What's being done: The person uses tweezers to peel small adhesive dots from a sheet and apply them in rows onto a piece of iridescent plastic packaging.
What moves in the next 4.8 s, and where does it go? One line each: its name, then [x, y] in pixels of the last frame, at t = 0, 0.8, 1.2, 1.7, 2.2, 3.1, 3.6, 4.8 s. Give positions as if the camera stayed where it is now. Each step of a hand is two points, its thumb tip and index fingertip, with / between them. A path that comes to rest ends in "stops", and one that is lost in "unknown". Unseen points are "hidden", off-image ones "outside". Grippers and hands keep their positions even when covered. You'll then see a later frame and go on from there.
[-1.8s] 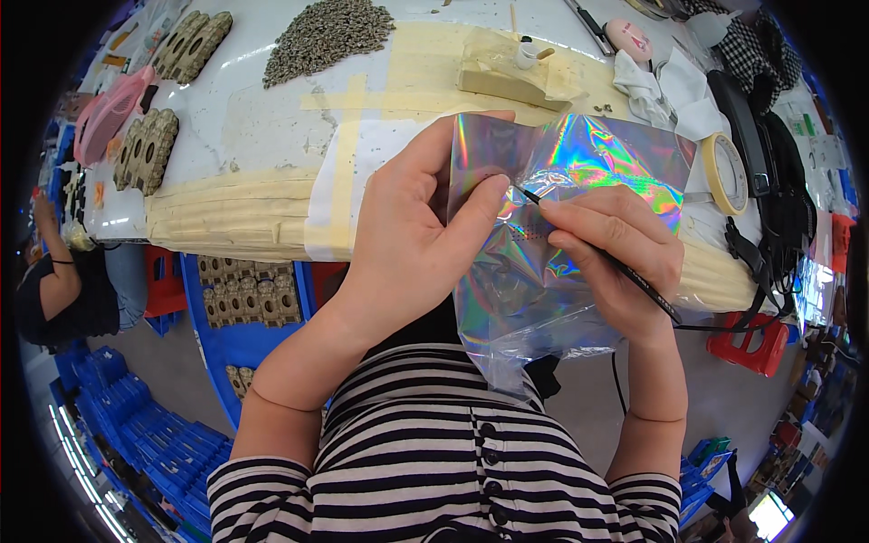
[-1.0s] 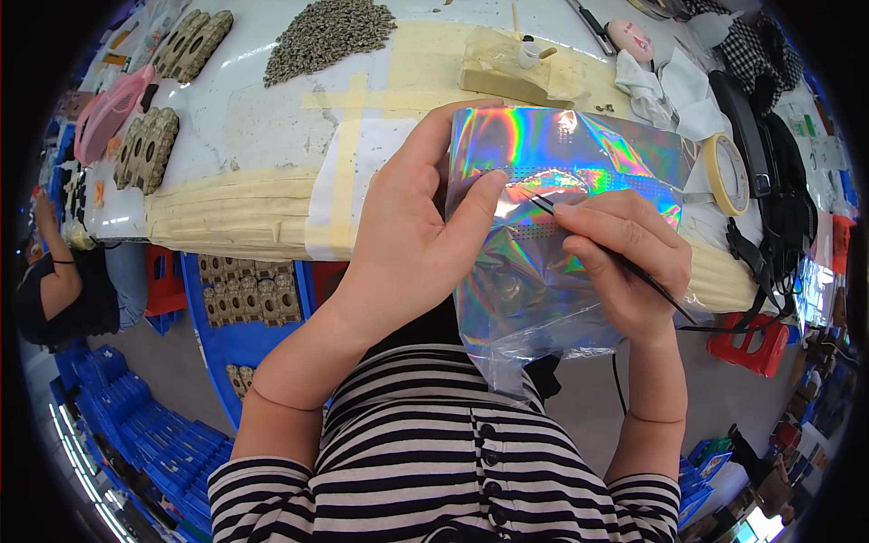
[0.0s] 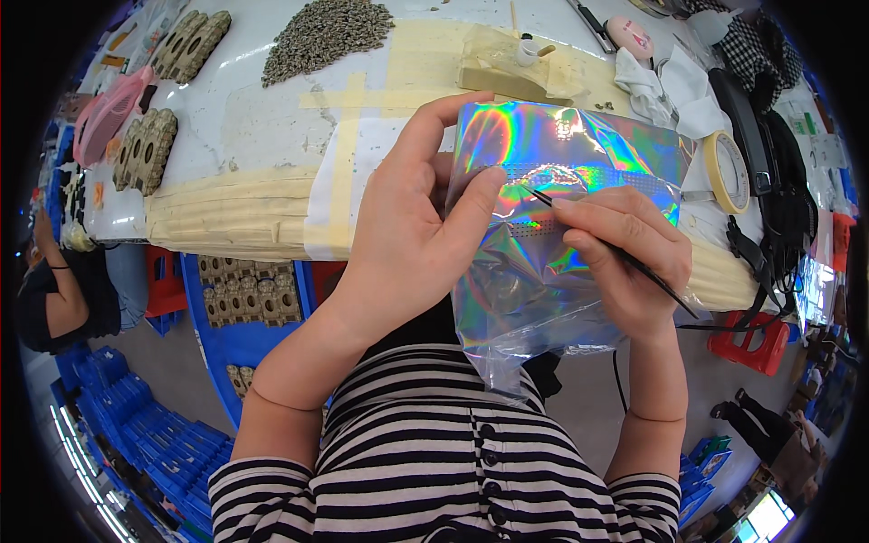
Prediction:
right hand: [558, 236]/[556, 207] [553, 241]/[551, 209] [553, 242]/[551, 210] [559, 236]/[562, 206] [555, 233]/[555, 204] [563, 230]/[565, 204] [568, 231]/[571, 207] [573, 226]/[574, 203]

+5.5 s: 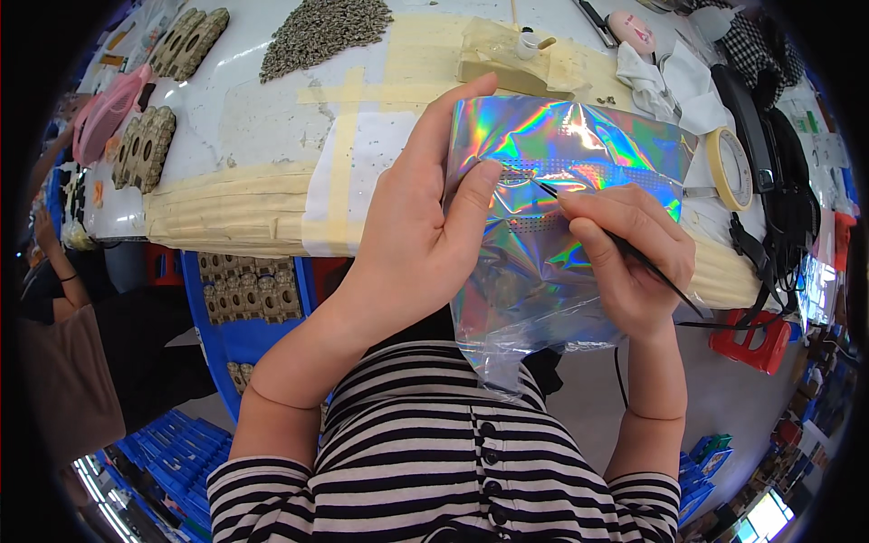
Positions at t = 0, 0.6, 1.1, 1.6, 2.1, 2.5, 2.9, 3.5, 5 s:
iridescent plastic sheet with small dots: [559, 225] [562, 224] [562, 224] [561, 225] [560, 228] [559, 227] [561, 224] [577, 222] [664, 248]
black tweezers: [623, 243] [642, 242] [633, 244] [631, 243] [623, 240] [623, 241] [653, 238] [737, 226] [794, 301]
left hand: [496, 165]/[488, 93] [535, 187]/[502, 82] [527, 190]/[493, 83] [525, 188]/[486, 81] [519, 186]/[486, 79] [523, 188]/[493, 84] [521, 185]/[489, 85] [523, 182]/[488, 76] [471, 145]/[477, 72]
right hand: [570, 220]/[569, 198] [588, 217]/[590, 196] [577, 220]/[579, 199] [575, 222]/[576, 195] [569, 222]/[570, 196] [566, 221]/[567, 198] [604, 214]/[601, 195] [694, 185]/[731, 194] [772, 236]/[792, 258]

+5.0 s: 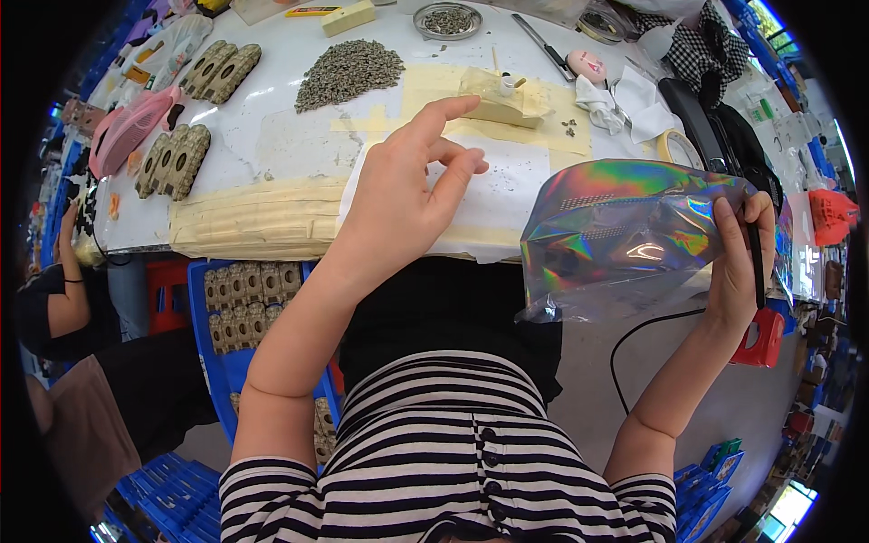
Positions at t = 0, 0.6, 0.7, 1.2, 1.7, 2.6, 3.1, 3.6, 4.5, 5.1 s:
iridescent plastic sheet with small dots: [633, 235] [604, 214] [595, 204] [576, 187] [569, 192] [543, 191] [540, 193] [538, 191] [539, 191] [532, 192]
black tweezers: [755, 248] [747, 215] [747, 196] [721, 163] [713, 175] [581, 255] [572, 254] [618, 250] [582, 263] [581, 241]
left hand: [472, 160]/[473, 108] [511, 194]/[505, 121] [531, 226]/[518, 141] [513, 186]/[521, 171] [509, 186]/[514, 171] [502, 183]/[507, 172] [501, 183]/[507, 172] [503, 183]/[504, 173] [500, 180]/[501, 166] [496, 175]/[503, 162]
right hand: [721, 202]/[744, 215] [703, 164]/[729, 175] [698, 149]/[725, 160] [665, 120]/[697, 131] [662, 127]/[690, 139] [529, 241]/[534, 209] [528, 238]/[531, 206] [572, 240]/[583, 204] [531, 259]/[546, 227] [529, 224]/[540, 192]

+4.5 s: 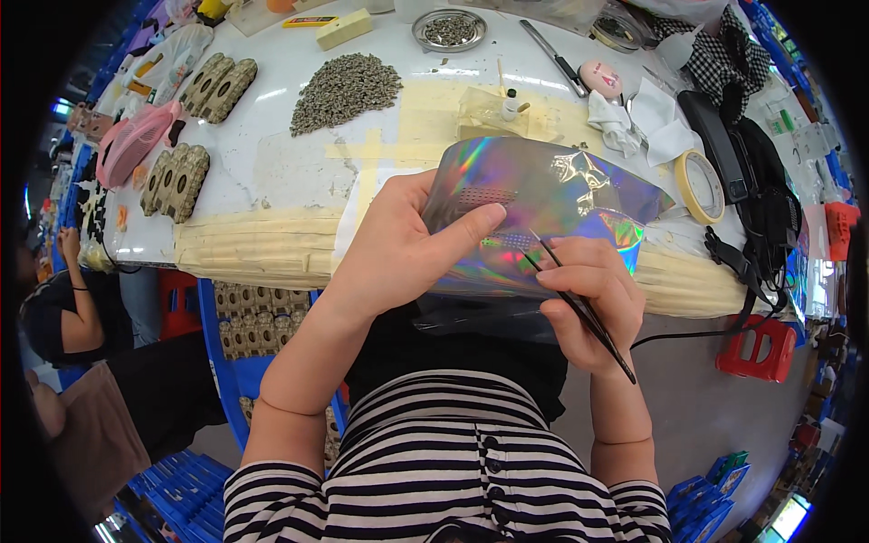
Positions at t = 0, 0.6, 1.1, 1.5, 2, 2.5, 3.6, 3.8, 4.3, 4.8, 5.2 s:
iridescent plastic sheet with small dots: [540, 228] [533, 230] [527, 232] [525, 239] [558, 274] [550, 285] [555, 279] [556, 281] [555, 281] [692, 258] [765, 165]
black tweezers: [581, 308] [582, 284] [579, 283] [577, 283] [683, 341] [607, 247] [582, 220] [581, 214] [630, 288] [820, 310] hidden
left hand: [498, 217]/[500, 198] [495, 211]/[503, 194] [494, 211]/[503, 190] [490, 212]/[500, 194] [500, 270]/[518, 250] [492, 282]/[513, 273] [493, 290]/[513, 278] [494, 290]/[512, 281] [489, 290]/[512, 276] outside/[536, 531] unknown
right hand: [527, 302]/[545, 268] [529, 262]/[541, 231] [524, 260]/[535, 229] [523, 259]/[535, 229] [649, 359]/[663, 299] [567, 248]/[578, 231] [550, 219]/[557, 204] [550, 214]/[556, 199] [580, 332]/[626, 287] [795, 283]/[812, 286] unknown

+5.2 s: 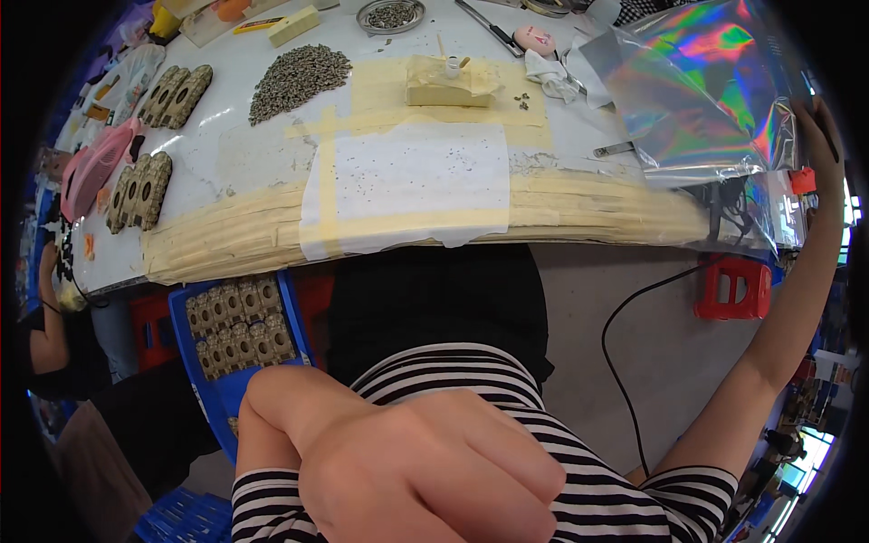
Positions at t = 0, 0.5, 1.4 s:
iridescent plastic sheet with small dots: [703, 98] [664, 77] [615, 69]
black tweezers: hidden [791, 127] [651, 157]
right hand: [794, 98]/[798, 98] [732, 120]/[742, 127] [660, 112]/[664, 126]

